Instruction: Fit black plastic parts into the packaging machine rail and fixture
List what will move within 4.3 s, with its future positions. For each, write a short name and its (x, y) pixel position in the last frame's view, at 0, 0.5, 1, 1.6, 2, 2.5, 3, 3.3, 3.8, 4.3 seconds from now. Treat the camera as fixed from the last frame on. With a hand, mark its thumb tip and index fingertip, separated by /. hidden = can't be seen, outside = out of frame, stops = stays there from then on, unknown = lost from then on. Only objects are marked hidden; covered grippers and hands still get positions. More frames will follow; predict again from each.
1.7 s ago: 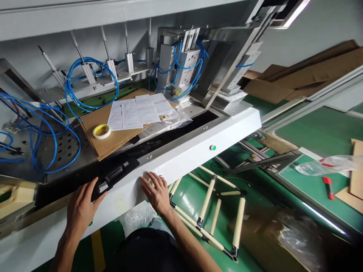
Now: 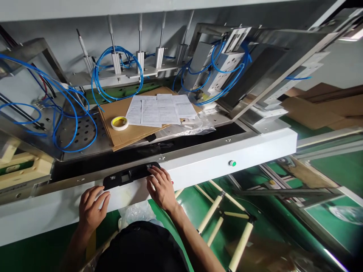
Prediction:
left hand: (106, 192)/(109, 192) (108, 192)/(109, 192) (103, 182)/(104, 183) (130, 183)/(129, 167) (130, 180)/(128, 164) (129, 182)/(129, 169) (125, 183)/(130, 176) (121, 173)/(129, 168) (124, 171)/(130, 166) (126, 181)/(130, 171)
right hand: (149, 179)/(145, 178) (148, 177)/(144, 177) (146, 174)/(145, 174) (143, 168)/(141, 168) (178, 156)/(174, 154) (138, 181)/(130, 175) (136, 181)/(134, 175) (131, 173)/(134, 167) (131, 164)/(136, 162) (150, 163)/(154, 168)

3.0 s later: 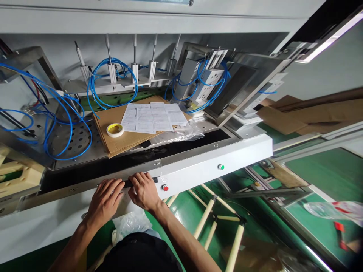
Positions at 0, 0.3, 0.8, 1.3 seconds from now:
left hand: (120, 191)/(125, 183) (117, 180)/(124, 175) (119, 178)/(125, 172) (121, 188)/(125, 178)
right hand: (131, 187)/(129, 181) (126, 179)/(129, 173) (126, 170)/(131, 168) (145, 168)/(149, 174)

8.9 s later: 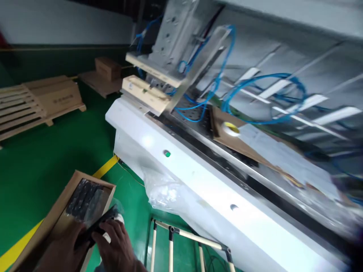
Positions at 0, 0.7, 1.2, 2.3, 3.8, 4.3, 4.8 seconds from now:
black plastic switch panel: (96, 226) (201, 196) (216, 181) (215, 189) (178, 132) (153, 93) (153, 92)
clear plastic film: (110, 212) (210, 197) (229, 171) (210, 157) hidden hidden hidden
right hand: (100, 240)/(93, 234) (202, 209)/(199, 194) (226, 189)/(217, 178) (226, 208)/(225, 193) (182, 143)/(183, 130) (157, 104)/(162, 93) unknown

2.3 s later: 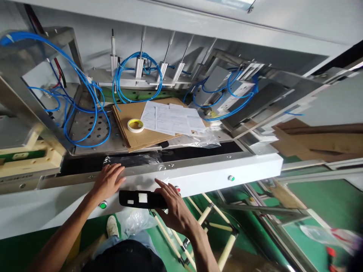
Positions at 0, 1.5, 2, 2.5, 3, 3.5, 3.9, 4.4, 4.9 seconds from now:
black plastic switch panel: (145, 199) (69, 197) (2, 162) (7, 153) (11, 146) (13, 154) stops
left hand: (123, 176)/(124, 169) (54, 193)/(60, 194) (22, 221)/(42, 216) (68, 216)/(73, 218) (64, 214)/(68, 213) (18, 197)/(29, 191) (92, 214)/(95, 212) (48, 168)/(32, 159) unknown
right hand: (160, 206)/(153, 193) (81, 209)/(78, 181) (26, 168)/(19, 149) unknown

